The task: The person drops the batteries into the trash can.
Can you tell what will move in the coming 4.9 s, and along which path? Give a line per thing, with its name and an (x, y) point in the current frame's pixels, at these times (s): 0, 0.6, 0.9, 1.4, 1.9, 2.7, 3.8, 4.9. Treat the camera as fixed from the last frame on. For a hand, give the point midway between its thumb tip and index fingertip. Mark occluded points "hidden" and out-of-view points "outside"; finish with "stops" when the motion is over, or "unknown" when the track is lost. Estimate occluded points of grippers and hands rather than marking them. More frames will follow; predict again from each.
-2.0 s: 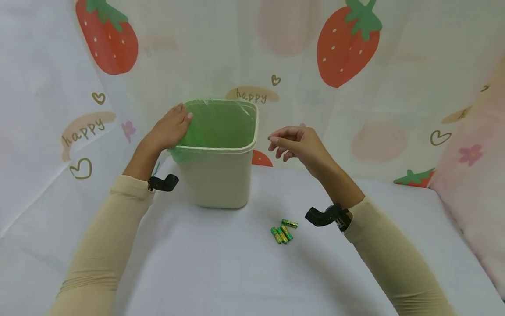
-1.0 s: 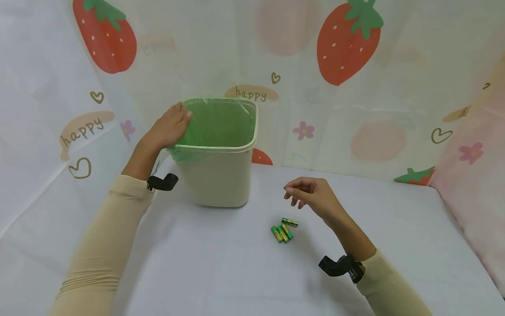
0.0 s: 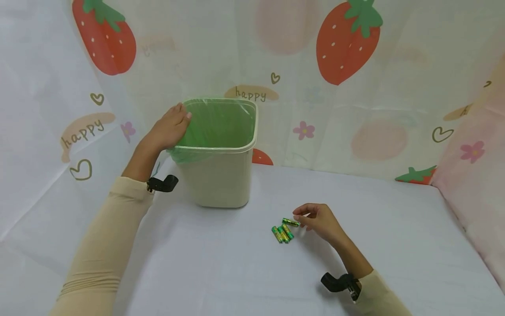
green and yellow battery: (291, 222) (291, 222) (290, 222) (289, 223) (290, 221) (291, 209) (283, 171) (256, 121)
right hand: (288, 212) (288, 217) (288, 218) (287, 220) (288, 219) (289, 205) (283, 166) (255, 115)

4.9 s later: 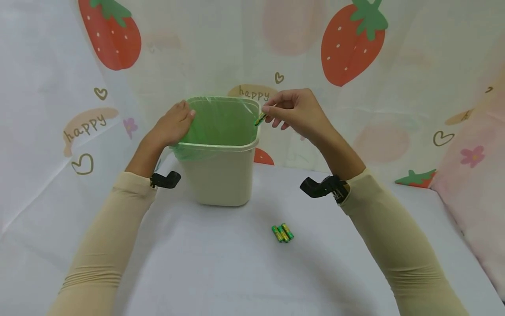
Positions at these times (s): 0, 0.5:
green and yellow battery: (261, 119) (242, 121)
right hand: (260, 114) (242, 116)

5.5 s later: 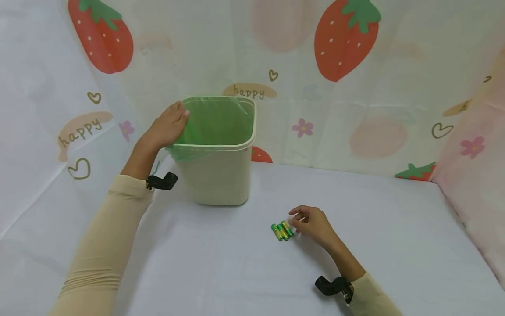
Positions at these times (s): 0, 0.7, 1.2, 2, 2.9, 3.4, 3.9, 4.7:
green and yellow battery: (287, 228) (287, 229) (290, 228) (294, 230) (290, 221) (290, 210) (285, 183) (265, 133)
right hand: (283, 215) (283, 222) (286, 223) (291, 227) (286, 220) (284, 210) (280, 185) (264, 138)

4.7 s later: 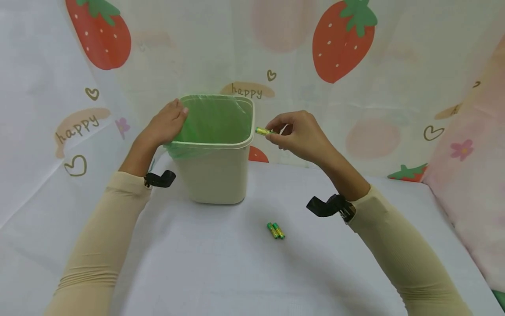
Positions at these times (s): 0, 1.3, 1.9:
green and yellow battery: (264, 133) (222, 116) (212, 118)
right hand: (262, 138) (223, 122) (214, 122)

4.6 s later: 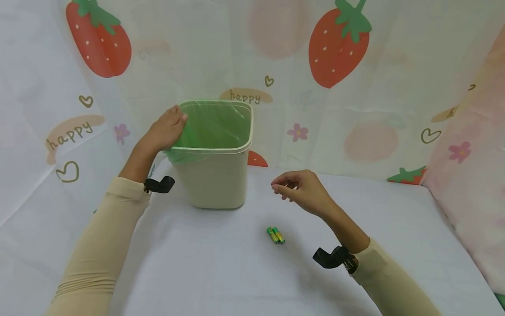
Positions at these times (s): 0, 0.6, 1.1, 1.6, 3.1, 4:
green and yellow battery: (279, 235) (279, 235) (279, 235) (279, 235) (283, 232) (281, 203)
right hand: (268, 186) (274, 206) (277, 215) (277, 226) (279, 230) (278, 201)

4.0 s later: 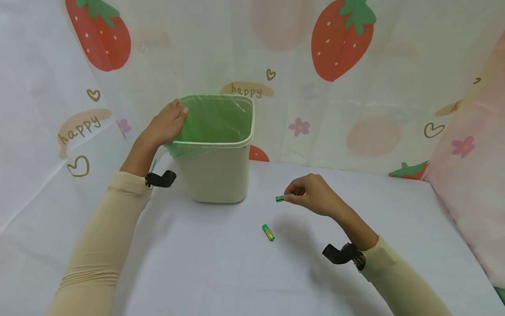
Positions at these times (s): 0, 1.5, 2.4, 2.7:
green and yellow battery: (282, 197) (254, 124) (226, 123) (216, 124)
right hand: (279, 196) (255, 128) (226, 125) (217, 124)

